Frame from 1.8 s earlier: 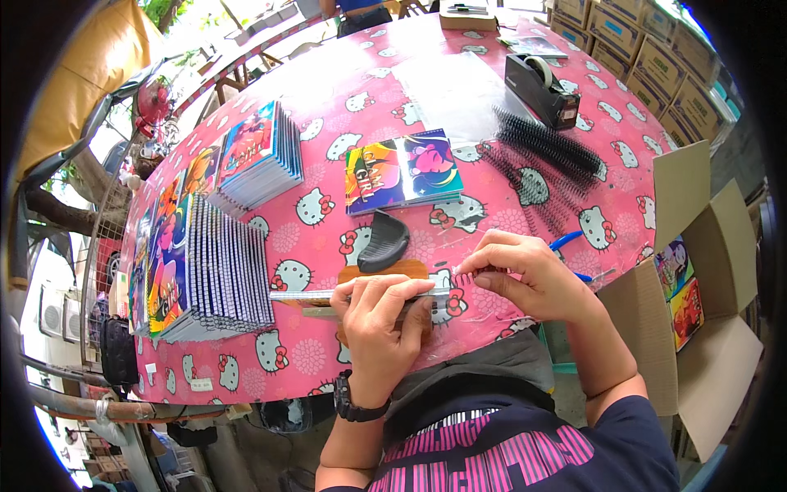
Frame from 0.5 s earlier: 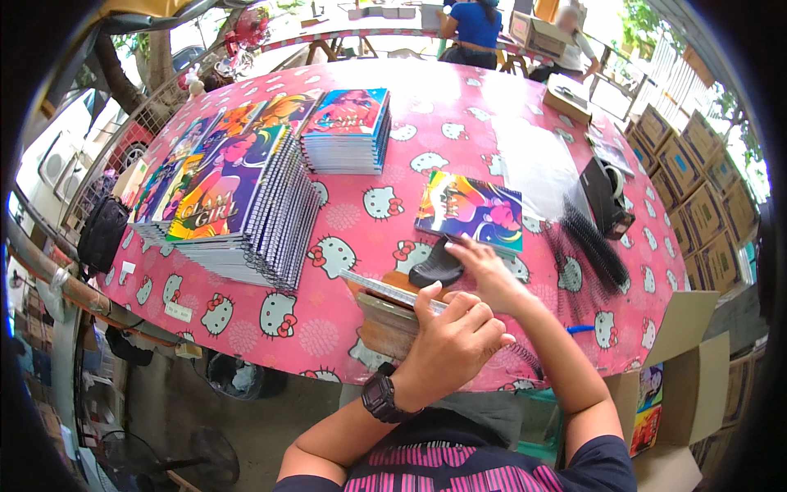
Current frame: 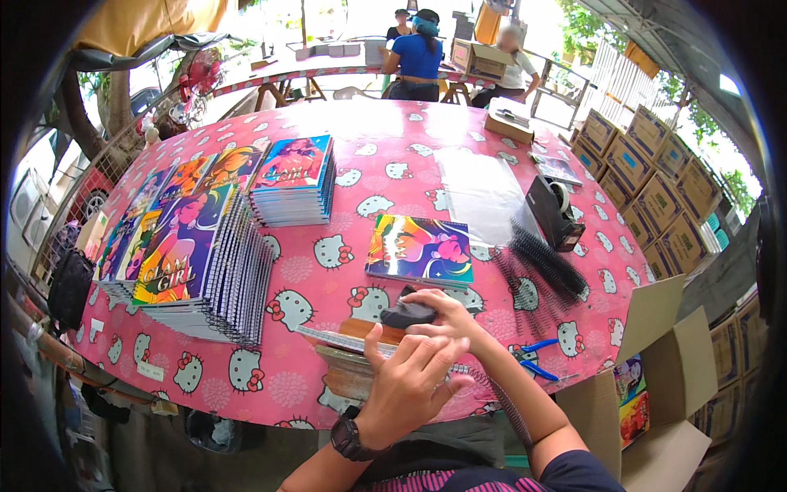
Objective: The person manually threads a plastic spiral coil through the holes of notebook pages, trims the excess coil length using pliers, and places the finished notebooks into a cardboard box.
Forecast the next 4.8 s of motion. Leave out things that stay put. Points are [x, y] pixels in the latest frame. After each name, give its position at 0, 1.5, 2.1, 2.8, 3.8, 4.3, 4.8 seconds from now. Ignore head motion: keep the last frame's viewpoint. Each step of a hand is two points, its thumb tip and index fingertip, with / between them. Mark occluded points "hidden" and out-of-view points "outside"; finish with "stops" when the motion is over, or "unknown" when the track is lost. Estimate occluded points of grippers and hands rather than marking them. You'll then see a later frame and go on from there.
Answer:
colorful Glam Girl notebook: [369, 348] [366, 353] [336, 351] [343, 345] [360, 348] [371, 348] [375, 364]
black curved rubber pad: [408, 312] [423, 327] [391, 348] [389, 317] [365, 302] [382, 304] hidden
black spiral coil: [494, 387] [458, 368] [440, 369] [415, 353] [390, 340] [391, 334] [400, 339]
left hand: [468, 370]/[455, 366] [385, 366]/[375, 327] [346, 348]/[282, 306] [342, 338]/[287, 300] [341, 335]/[302, 303] [340, 329]/[312, 298] [388, 349]/[370, 326]
right hand: [411, 331]/[405, 299] [430, 342]/[420, 320] [437, 353]/[392, 342] [419, 339]/[388, 314] [373, 307]/[368, 292] [387, 321]/[377, 291] [386, 353]/[374, 318]

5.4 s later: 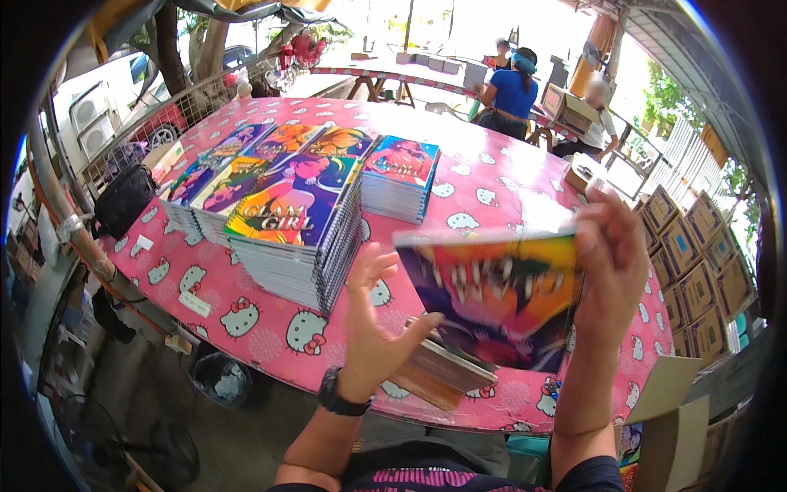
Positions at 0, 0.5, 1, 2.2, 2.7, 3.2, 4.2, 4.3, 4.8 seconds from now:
colorful Glam Girl notebook: [494, 295] [290, 197] [289, 200] [299, 190] stops
colorful Glam Girl notebook: [494, 266] [494, 266] [494, 266] [494, 266] [489, 268] [479, 271] [447, 338] [450, 342] [431, 350]
black spiral coil: [395, 265] [339, 226] [339, 231] hidden hidden hidden hidden hidden hidden
left hand: [434, 306]/[375, 246] [230, 214]/[220, 205] [204, 217]/[231, 206] [224, 299]/[209, 279] [409, 362]/[399, 322] [400, 366]/[402, 333] [396, 332]/[389, 321] [400, 335]/[394, 322] [391, 337]/[381, 303]
right hand: [581, 226]/[588, 192] [349, 150]/[347, 145] [351, 153]/[341, 154] [443, 243]/[444, 223] [520, 295]/[518, 297] [511, 287]/[526, 285] [490, 376]/[495, 358] [491, 375]/[496, 359] [503, 372]/[518, 333]

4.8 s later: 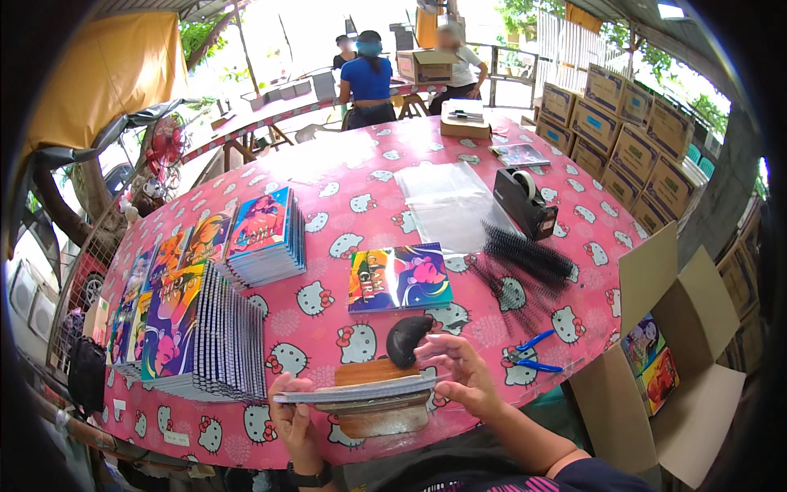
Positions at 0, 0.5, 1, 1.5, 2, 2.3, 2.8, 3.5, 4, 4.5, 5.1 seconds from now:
colorful Glam Girl notebook: [359, 392] [346, 392] [346, 388] [344, 386] [345, 387] [343, 386] [348, 384] [333, 388] [326, 382] stops
black spiral coil: hidden hidden hidden hidden [513, 285] [508, 288] [508, 288] [468, 364] [449, 374] [448, 377] [454, 373]
left hand: [304, 406]/[289, 376] [287, 383]/[288, 370] [262, 378]/[271, 365] [272, 380]/[285, 379] [267, 382]/[281, 371] [268, 381]/[281, 369] [270, 378]/[279, 362] [392, 386]/[392, 379] [398, 384]/[396, 375] stops
right hand: [430, 387]/[429, 340] [413, 384]/[399, 375] [388, 381]/[375, 373] [512, 287]/[516, 270] [519, 272]/[512, 259] [508, 269]/[509, 264] [513, 277]/[505, 255] [454, 368]/[444, 358] [444, 374]/[433, 373] [439, 376]/[429, 371] [435, 382]/[432, 357]

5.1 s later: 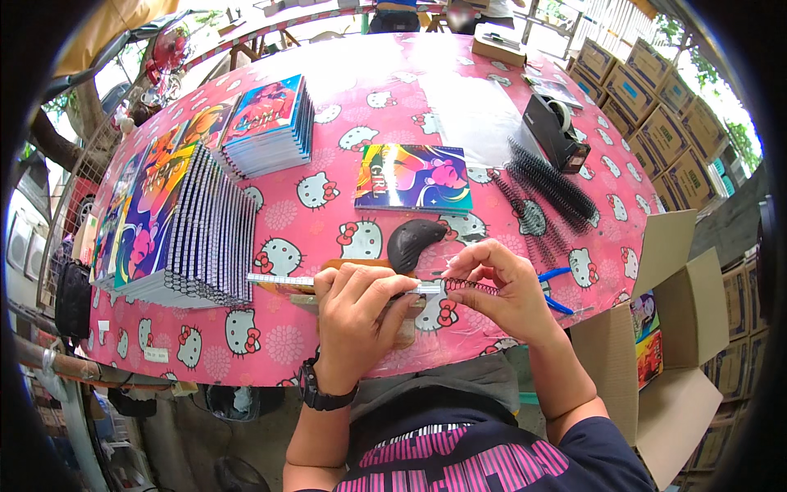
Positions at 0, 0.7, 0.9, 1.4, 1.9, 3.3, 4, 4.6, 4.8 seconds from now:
colorful Glam Girl notebook: [322, 283] [336, 290] [339, 288] [339, 290] [338, 287] [362, 289] [361, 289] [357, 290] [336, 296]
black curved rubber pad: [413, 242] [413, 242] [413, 242] [453, 263] [450, 264] [423, 254] [422, 267] [383, 255] [372, 283]
black spiral coil: [477, 288] [474, 308] [486, 299] [488, 311] [486, 309] [468, 273] [459, 299] [461, 293] [441, 299]
left hand: [410, 296]/[406, 286] [438, 316]/[431, 296] [446, 311]/[438, 296] [441, 302]/[434, 284] [439, 304]/[432, 276] [390, 298]/[363, 260] [381, 299]/[365, 271] [374, 296]/[335, 240] [315, 297]/[244, 260]
right hand: [453, 295]/[454, 265] [457, 286]/[432, 251] [427, 244]/[418, 213] [466, 275]/[464, 250] [444, 289]/[445, 251] [459, 263]/[412, 250] [465, 272]/[409, 270] [378, 268]/[378, 253] [382, 296]/[360, 276]

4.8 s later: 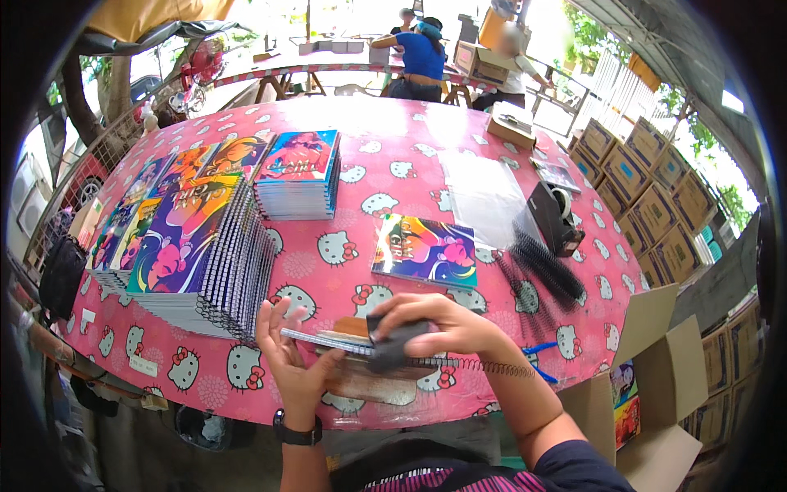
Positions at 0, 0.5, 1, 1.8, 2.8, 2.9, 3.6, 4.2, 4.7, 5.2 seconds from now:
colorful Glam Girl notebook: [359, 351] [370, 350] [376, 346] [388, 350] [360, 339] [334, 324] [180, 237] [178, 230] stops
colorful Glam Girl notebook: [425, 248] [425, 248] [425, 248] [425, 248] [425, 248] [425, 248] [425, 248] [425, 248] [427, 250] [414, 282]
black curved rubber pad: [396, 343] [371, 327] [361, 310] [386, 309] stops
black spiral coil: [453, 363] [420, 357] [399, 347] [389, 332] [380, 290] [363, 277] [245, 235] [234, 235] hidden hidden
left hand: [341, 349]/[272, 303] [313, 341]/[302, 320] [302, 335]/[295, 320] [381, 344]/[372, 325] [326, 316]/[306, 280] [280, 296]/[254, 263] [128, 271]/[132, 249] [117, 288]/[108, 272] [209, 373]/[188, 361] [335, 305]/[310, 277]
right hand: [409, 355]/[385, 337] [373, 336]/[367, 320] [358, 316]/[362, 300] [388, 382]/[383, 316] [391, 312]/[400, 249] [420, 277]/[442, 207] [234, 160]/[234, 159] [255, 179]/[258, 165] [459, 261]/[481, 248] [480, 315]/[496, 275]

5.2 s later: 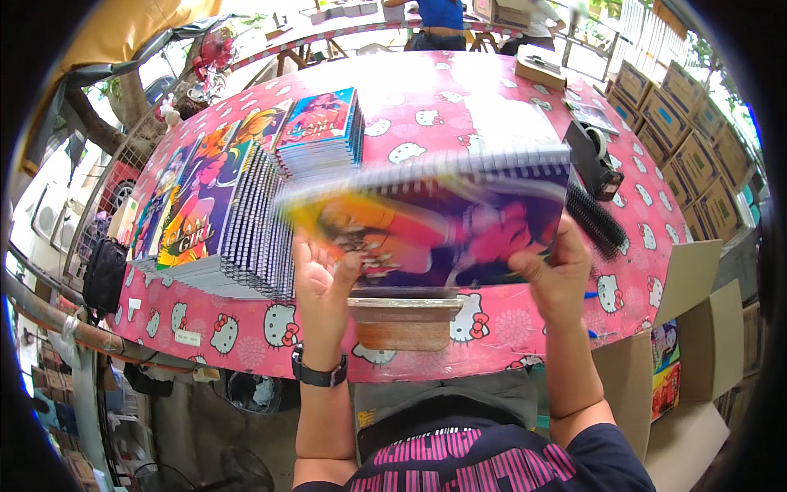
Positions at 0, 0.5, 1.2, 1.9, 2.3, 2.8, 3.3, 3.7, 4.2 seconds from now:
colorful Glam Girl notebook: [430, 224] [409, 270] [392, 290] [403, 290] [402, 290] [412, 290] [393, 284] [392, 283] [384, 287]
black spiral coil: hidden hidden hidden [548, 229] [556, 235] [546, 242] [508, 291] [512, 300] [512, 329]
left hand: [350, 252]/[325, 228] [333, 283]/[325, 272] [315, 272]/[317, 259] [316, 260]/[330, 246] [313, 259]/[327, 240] [396, 285]/[364, 244] [463, 299]/[464, 290] [469, 303]/[469, 290] [480, 317]/[477, 307]
right hand: [503, 258]/[519, 212] [471, 289]/[478, 273] [516, 231]/[516, 218] [555, 240]/[560, 222] [560, 227]/[562, 218] [549, 248]/[540, 229] [502, 294]/[494, 281] [496, 298]/[478, 260] [439, 272]/[416, 241]

